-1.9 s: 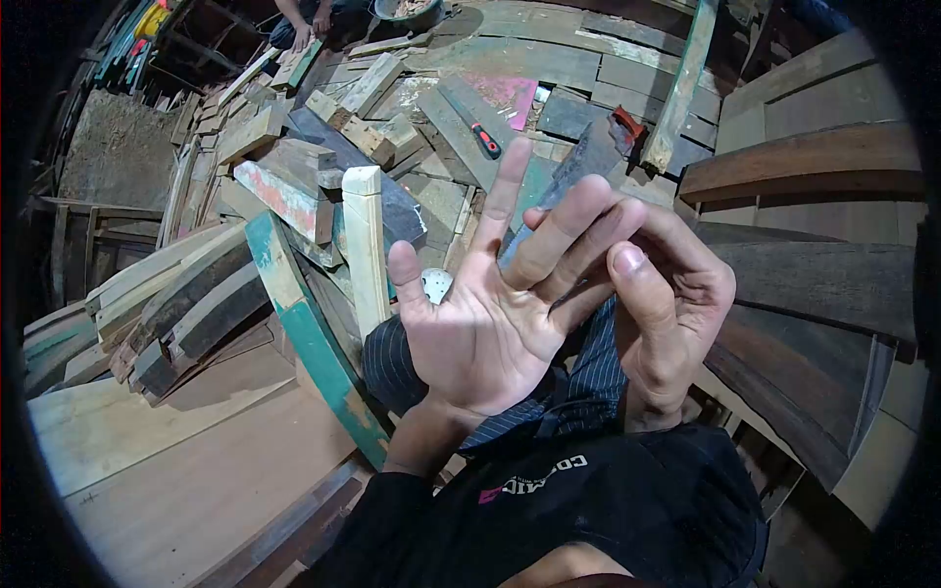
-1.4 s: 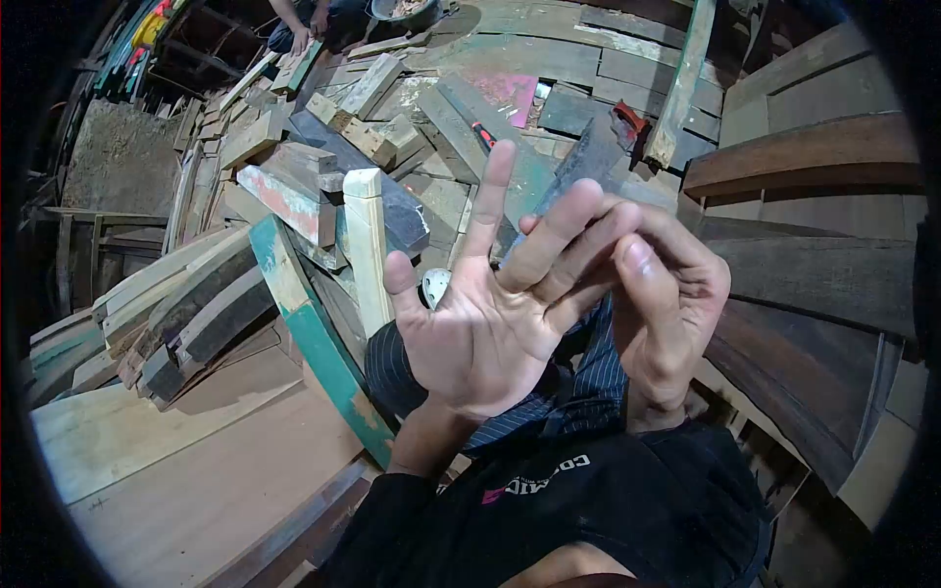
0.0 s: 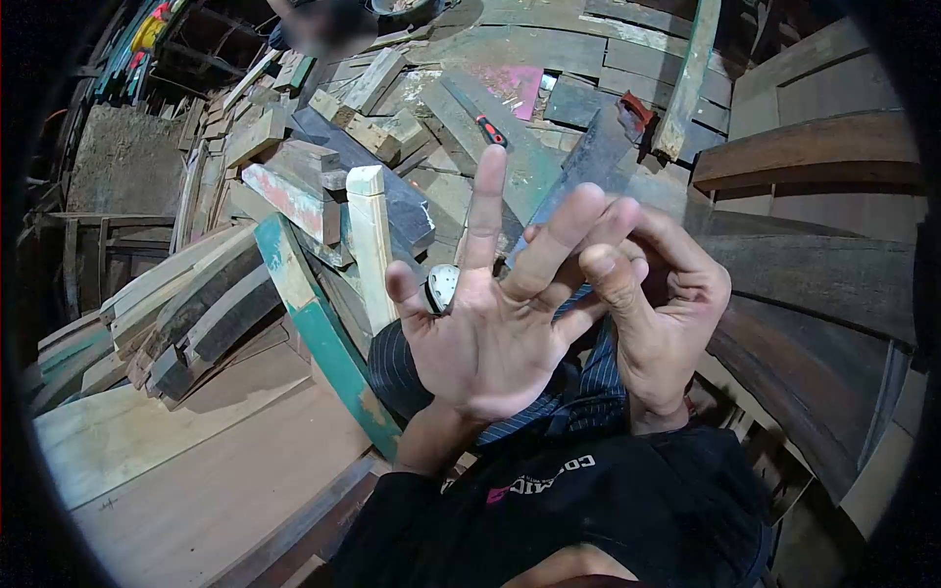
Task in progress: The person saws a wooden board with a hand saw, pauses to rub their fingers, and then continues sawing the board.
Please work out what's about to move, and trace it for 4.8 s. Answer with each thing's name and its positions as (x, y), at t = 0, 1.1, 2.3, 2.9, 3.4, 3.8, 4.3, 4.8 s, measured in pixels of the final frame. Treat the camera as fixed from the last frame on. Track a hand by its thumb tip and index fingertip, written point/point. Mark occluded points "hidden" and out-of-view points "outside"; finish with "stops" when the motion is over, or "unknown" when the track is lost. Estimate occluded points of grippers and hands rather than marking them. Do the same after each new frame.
left hand: (391, 265)/(480, 140) (364, 309)/(469, 148) (389, 273)/(493, 149) (383, 282)/(514, 170) (427, 273)/(563, 190) (475, 262)/(615, 200) (469, 254)/(608, 184) (453, 225)/(583, 157)
right hand: (581, 263)/(589, 196) (585, 250)/(568, 191) (598, 235)/(582, 199) (619, 225)/(576, 228) (605, 293)/(580, 269) (740, 308)/(642, 287) (677, 272)/(658, 241) (644, 238)/(648, 155)

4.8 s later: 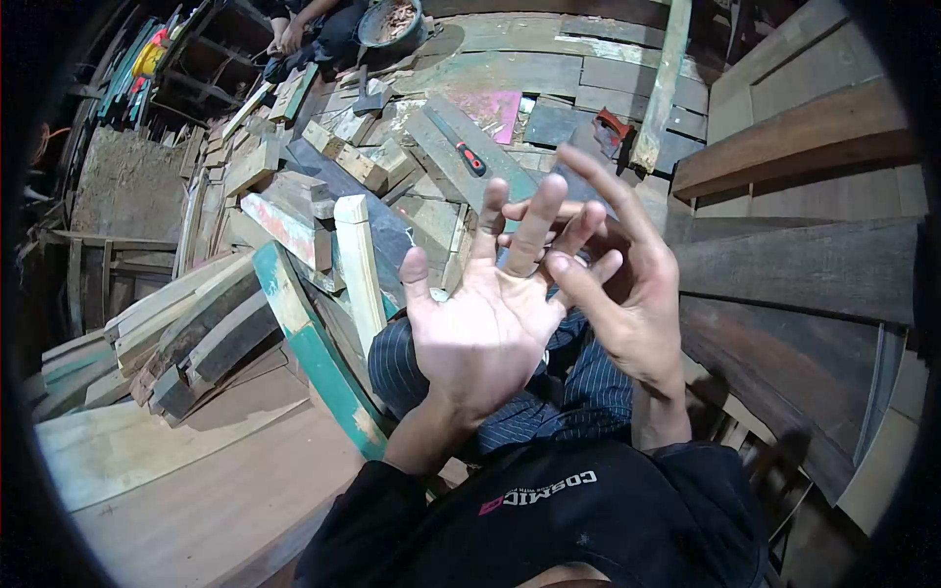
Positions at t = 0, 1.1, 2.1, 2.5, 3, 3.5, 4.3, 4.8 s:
hand saw with red handle: (568, 173) (568, 173) (568, 173) (568, 173) (568, 173) (568, 173) (568, 173) (565, 209)
left hand: (395, 244)/(498, 173) (403, 271)/(500, 222) (380, 270)/(486, 189) (357, 271)/(455, 176) (362, 273)/(470, 180) (373, 261)/(472, 185) (270, 346)/(297, 327) (381, 376)/(368, 346)
right hand: (558, 242)/(560, 164) (609, 215)/(567, 203) (590, 244)/(582, 244) (712, 253)/(628, 219) (575, 282)/(586, 214) (567, 253)/(580, 205) (589, 207)/(593, 197) (609, 138)/(605, 130)

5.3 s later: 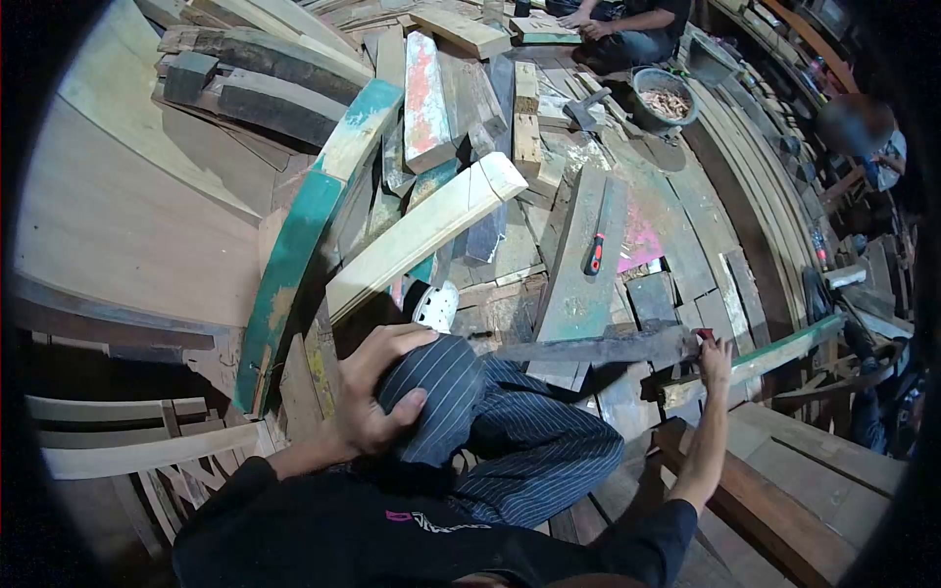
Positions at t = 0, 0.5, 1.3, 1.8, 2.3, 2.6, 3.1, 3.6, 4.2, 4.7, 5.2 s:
hand saw with red handle: (615, 350) (713, 456) (568, 563) (531, 503) hidden outside (617, 583) outside (612, 542) (566, 482) (581, 458)
pale wooden board with pencil marks: (421, 234) (438, 220) (426, 228) (424, 235) (442, 229) (493, 255) (538, 309) (486, 274) (476, 273) (461, 272) (465, 279)
left hand: (425, 397)/(428, 338) (407, 255)/(375, 205) (455, 248)/(433, 200) (425, 265)/(389, 229) (439, 256)/(415, 213) (480, 301)/(464, 227) (536, 355)/(552, 276) (487, 311)/(529, 256) (476, 307)/(497, 246) (479, 305)/(499, 251) (462, 310)/(493, 266)
right hand: (698, 358)/(705, 344) (730, 386)/(756, 381) (706, 484)/(703, 461) (699, 437)/(697, 415) (688, 485)/(685, 469) (663, 520)/(659, 506) outside (645, 582)/(647, 583) (562, 484)/(576, 489) (529, 453)/(551, 458) (524, 479)/(543, 485)

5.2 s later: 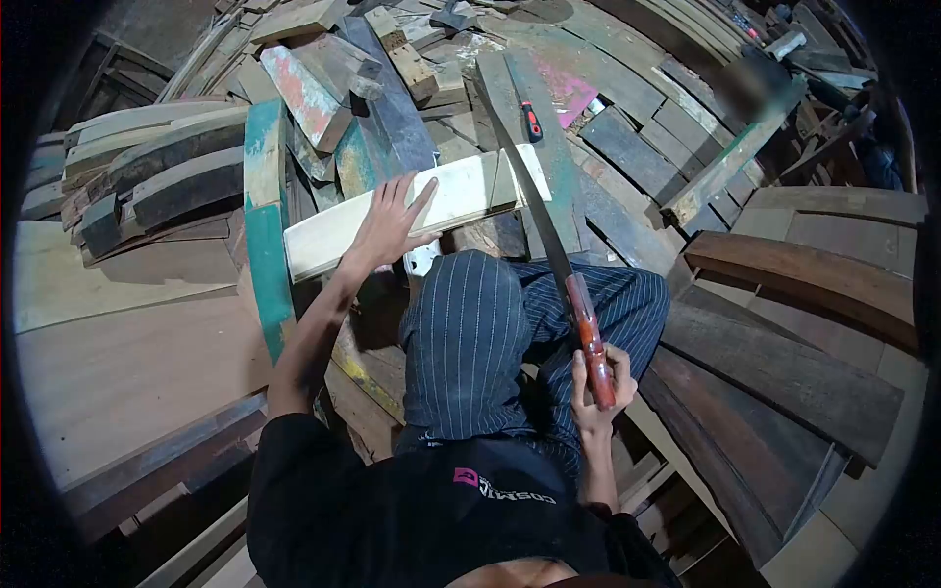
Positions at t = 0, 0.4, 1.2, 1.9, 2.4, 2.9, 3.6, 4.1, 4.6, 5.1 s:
hand saw with red handle: (554, 253) (525, 235) (528, 230) (519, 240) (522, 229) (522, 258) (518, 247) (521, 277) (518, 256) (505, 187)
left hand: (433, 235)/(434, 179) (422, 243)/(410, 184) (423, 245)/(432, 190) (423, 249)/(437, 192) (442, 245)/(446, 177) (439, 241)/(442, 170) (433, 235)/(421, 159) (437, 237)/(420, 164) (438, 232)/(423, 160) (441, 231)/(431, 162)
right hand: (575, 352)/(597, 348) (555, 351)/(575, 342) (549, 349)/(567, 340) (523, 364)/(541, 363) (525, 355)/(542, 354) (519, 358)/(540, 348) (519, 358)/(541, 350) (523, 392)/(545, 391) (523, 383)/(549, 371) (515, 268)/(532, 266)

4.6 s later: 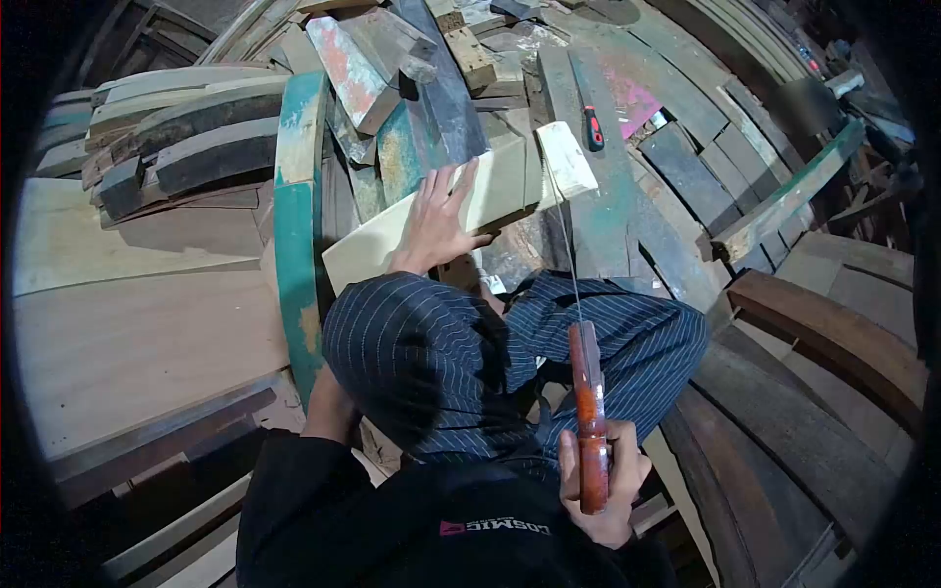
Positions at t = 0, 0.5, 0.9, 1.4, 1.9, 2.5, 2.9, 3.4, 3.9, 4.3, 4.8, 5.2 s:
hand saw with red handle: (575, 294) (572, 212) (594, 292) (615, 311) (631, 341) (606, 320) (629, 338) (612, 356) (601, 380) (598, 369) (610, 372) (598, 382)
pale wooden board with pencil marks: (460, 204) (455, 209) (452, 210) (454, 200) (445, 213) (435, 213) (438, 222) (451, 205) stops
right hand: (557, 436)/(589, 428) (569, 307)/(589, 308) (587, 425)/(609, 425) (623, 453)/(646, 451) (620, 465)/(646, 455) (601, 473)/(626, 446) (617, 468)/(645, 439) (583, 495)/(606, 462) (555, 517)/(584, 486) (541, 523)/(581, 483) (562, 507)/(597, 483) (549, 518)/(585, 486)

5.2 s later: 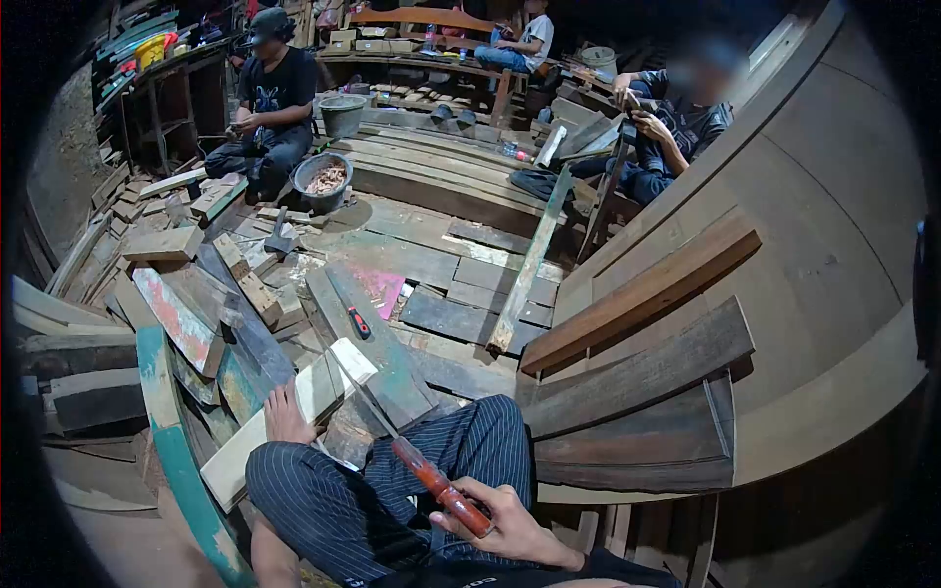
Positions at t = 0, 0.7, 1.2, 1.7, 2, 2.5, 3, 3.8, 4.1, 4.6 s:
hand saw with red handle: (391, 428) (353, 433) (353, 413) (361, 399) (366, 397) (341, 373) (361, 402) (362, 393) (378, 398) (368, 384)
left hand: (320, 426)/(289, 378) (322, 428)/(285, 377) (316, 419)/(284, 367) (315, 413)/(280, 364) (320, 417)/(288, 368) (320, 420)/(292, 368) (317, 414)/(286, 367) (316, 413)/(280, 361) (321, 422)/(300, 372) (320, 418)/(292, 369)
right hand: (434, 519)/(440, 492) (396, 516)/(417, 489) (415, 511)/(437, 493) (423, 484)/(434, 460) (420, 474)/(428, 460) (377, 434)/(383, 424) (410, 478)/(416, 465) (403, 469)/(408, 448) (418, 475)/(427, 462) (403, 456)/(414, 442)

